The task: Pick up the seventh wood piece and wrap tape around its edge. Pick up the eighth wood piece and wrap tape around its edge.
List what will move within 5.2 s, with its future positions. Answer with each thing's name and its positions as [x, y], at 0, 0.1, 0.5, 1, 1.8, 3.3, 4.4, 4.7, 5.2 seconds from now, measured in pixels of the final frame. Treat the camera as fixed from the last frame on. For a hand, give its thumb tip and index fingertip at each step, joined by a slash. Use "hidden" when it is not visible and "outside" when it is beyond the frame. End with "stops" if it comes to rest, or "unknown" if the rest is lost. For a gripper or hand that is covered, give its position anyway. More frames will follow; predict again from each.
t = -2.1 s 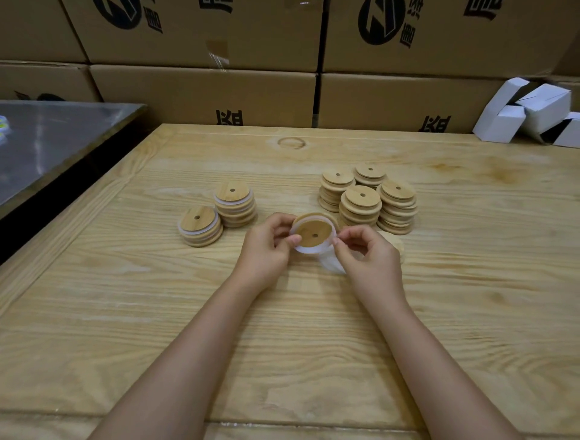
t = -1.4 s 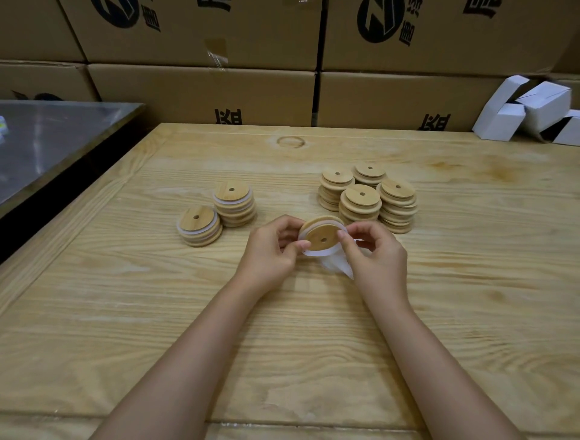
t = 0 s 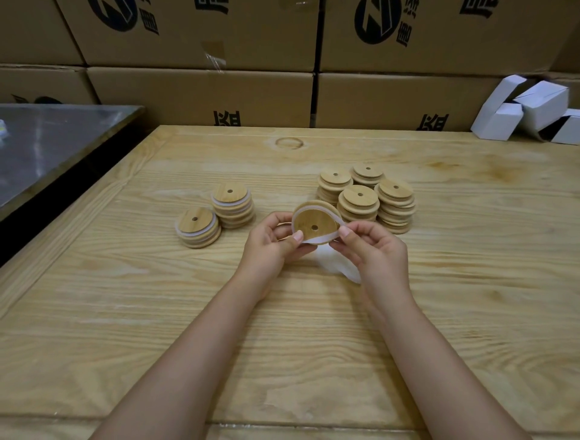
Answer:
round wooden lid with hole: [316, 223] [314, 222] [318, 227] [312, 243] [312, 248] [307, 235] [304, 238] [236, 221] [182, 212]
translucent white ring: [316, 226] [315, 225] [318, 230] [313, 246] [315, 251] [308, 236] [305, 240] [237, 223] [182, 214]
left hand: [301, 235]/[302, 221] [300, 234]/[301, 219] [309, 240]/[306, 226] [314, 243]/[306, 238] [315, 247]/[305, 234] [304, 232]/[298, 215] [301, 230]/[301, 216] [217, 203]/[221, 198] [165, 204]/[160, 199]
right hand: [340, 229]/[343, 230] [339, 228]/[341, 229] [337, 229]/[340, 230] [331, 234]/[332, 235] [331, 237]/[333, 237] [327, 239]/[329, 243] [329, 236]/[328, 238] [337, 235]/[333, 238] [345, 233]/[338, 236]

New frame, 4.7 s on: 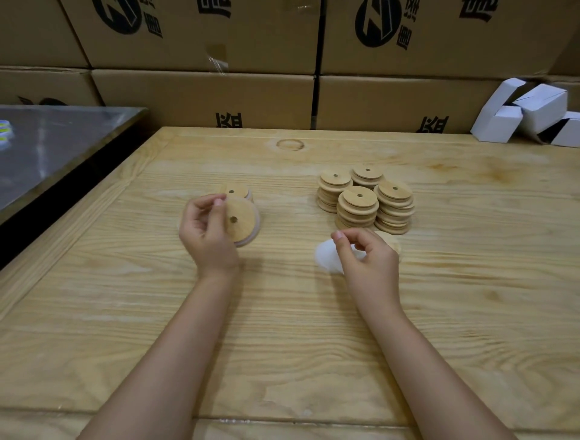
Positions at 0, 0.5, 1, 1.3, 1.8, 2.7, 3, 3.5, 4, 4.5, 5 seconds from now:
round wooden lid with hole: [237, 220] [184, 212] [196, 213] stops
translucent white ring: [238, 222] [184, 214] [197, 216] stops
round wooden lid with hole: [386, 244] [386, 244] [386, 244] [386, 244] [378, 244] [394, 226] [327, 239] [309, 238] [307, 239] [304, 233] [319, 237]
translucent white ring: hidden hidden hidden [352, 264] [352, 264] [352, 264] [352, 264] [352, 264] [347, 259] [354, 245] [324, 246]
left hand: [218, 203]/[223, 199] [168, 204]/[162, 199] [178, 204]/[168, 199] [168, 199]/[160, 190] [271, 231]/[279, 226] [280, 231]/[294, 228] [319, 234]/[322, 216] [306, 234]/[309, 226] [306, 233]/[307, 226] [302, 230]/[301, 217] [316, 236]/[311, 228]
right hand: [336, 235]/[332, 238] [344, 233]/[337, 236] [350, 231]/[343, 234] [380, 225]/[372, 224] [372, 241]/[391, 235] [398, 221]/[405, 208] [327, 237]/[332, 216] [351, 241]/[348, 215] [360, 250]/[361, 245] [367, 230]/[365, 229] [336, 231]/[337, 232]

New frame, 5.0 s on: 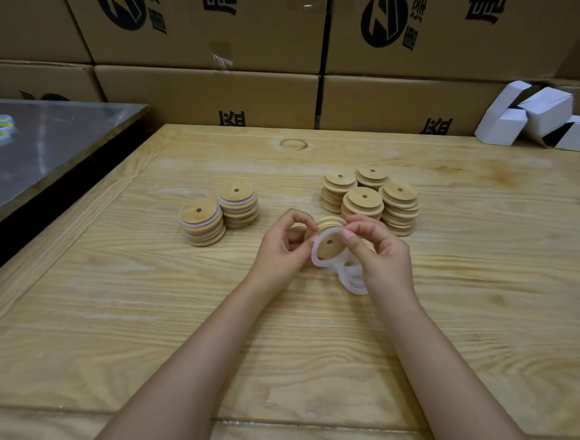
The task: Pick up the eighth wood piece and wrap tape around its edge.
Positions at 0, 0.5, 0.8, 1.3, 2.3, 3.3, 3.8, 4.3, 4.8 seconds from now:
round wooden lid with hole: [329, 239] [334, 243] [333, 242] [332, 244] [324, 231] [327, 236] [317, 235] [316, 237] [317, 245]
translucent white ring: [332, 248] [335, 243] [333, 247] [334, 249] [323, 234] [329, 238] [320, 237] [318, 238] [319, 247]
left hand: [321, 237]/[316, 228] [326, 235]/[325, 237] [318, 235]/[314, 239] [317, 235]/[312, 239] [305, 233]/[299, 235] [312, 239]/[312, 217] [308, 234]/[308, 225] [306, 232]/[310, 228] [313, 242]/[312, 230]

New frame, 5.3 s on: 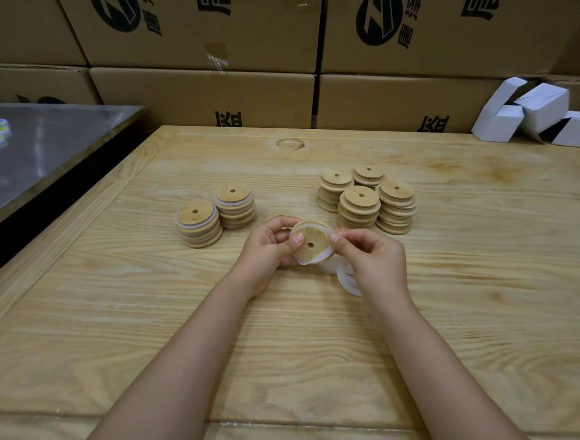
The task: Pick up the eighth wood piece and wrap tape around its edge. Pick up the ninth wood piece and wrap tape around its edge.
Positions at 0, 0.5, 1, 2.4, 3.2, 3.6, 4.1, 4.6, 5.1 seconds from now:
round wooden lid with hole: [311, 242] [314, 241] [308, 236] [310, 240] [301, 249] [297, 248] [191, 205] [183, 210] [194, 205]
translucent white ring: [314, 244] [316, 244] [310, 238] [311, 241] [301, 251] [297, 250] [191, 207] [183, 212] [195, 208]
left hand: [303, 237]/[304, 226] [307, 238]/[301, 227] [298, 232]/[298, 220] [303, 238]/[305, 224] [301, 240]/[311, 232] [298, 237]/[310, 231] [167, 198]/[175, 185] [163, 198]/[163, 191] [160, 192]/[158, 186]
right hand: [332, 235]/[333, 237] [330, 240]/[335, 238] [327, 239]/[331, 242] [334, 234]/[334, 236] [330, 244]/[327, 245] [320, 248]/[320, 246] [324, 246]/[323, 252] stops

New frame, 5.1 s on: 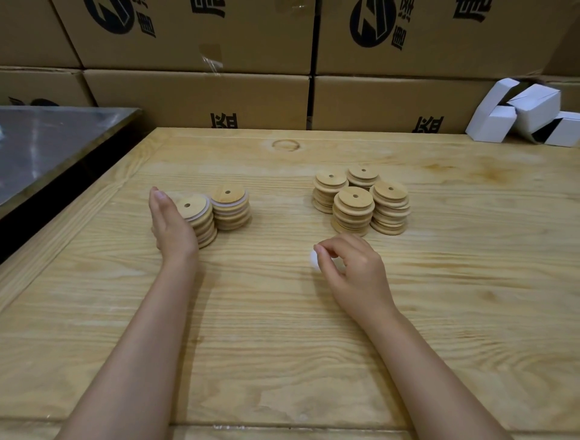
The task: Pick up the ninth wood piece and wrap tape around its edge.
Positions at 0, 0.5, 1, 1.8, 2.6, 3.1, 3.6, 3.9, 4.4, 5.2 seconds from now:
round wooden lid with hole: [354, 199] [354, 199] [354, 200] [293, 227] [301, 243] [306, 238] [314, 244] [314, 243] [312, 243] [307, 242]
translucent white ring: hidden hidden [351, 267] hidden [353, 269] [332, 252] [316, 244] [316, 245] [314, 246] [307, 245]
left hand: [154, 194]/[152, 188] [288, 242]/[293, 242] [283, 238]/[289, 239] [285, 218]/[288, 206] [298, 237]/[302, 224] [297, 234]/[292, 228] [303, 232]/[303, 233] [301, 233]/[299, 235] [296, 232]/[294, 237] [294, 241]/[301, 225]
right hand: [320, 247]/[319, 255] [342, 240]/[365, 207] [361, 223]/[363, 190] [327, 245]/[309, 213] [355, 266]/[348, 260] [348, 241]/[350, 242] [333, 233]/[332, 233] [333, 233]/[333, 233] [332, 234]/[332, 234] [324, 242]/[327, 239]

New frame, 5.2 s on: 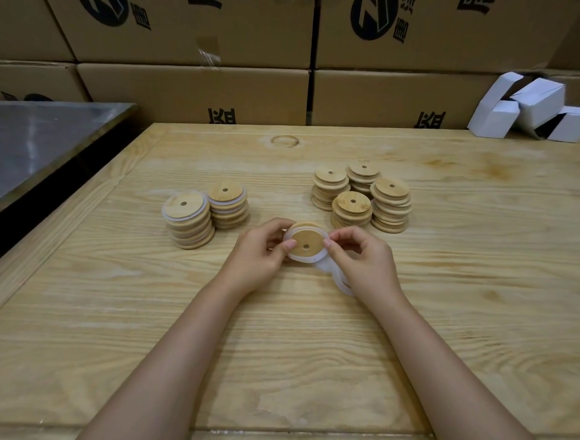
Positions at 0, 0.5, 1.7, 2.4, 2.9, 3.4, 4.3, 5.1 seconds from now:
left hand: [293, 240]/[300, 223] [287, 233]/[293, 220] [292, 231]/[295, 226] [299, 232]/[295, 223] [302, 236]/[309, 226] [297, 232]/[304, 221] [287, 225]/[292, 214] [290, 223]/[296, 221]
right hand: [324, 241]/[327, 238] [324, 236]/[328, 236] [320, 237]/[324, 238] [322, 238]/[327, 239] [322, 235]/[326, 237] [319, 238]/[323, 239] [322, 235]/[324, 241] [316, 242]/[319, 253]

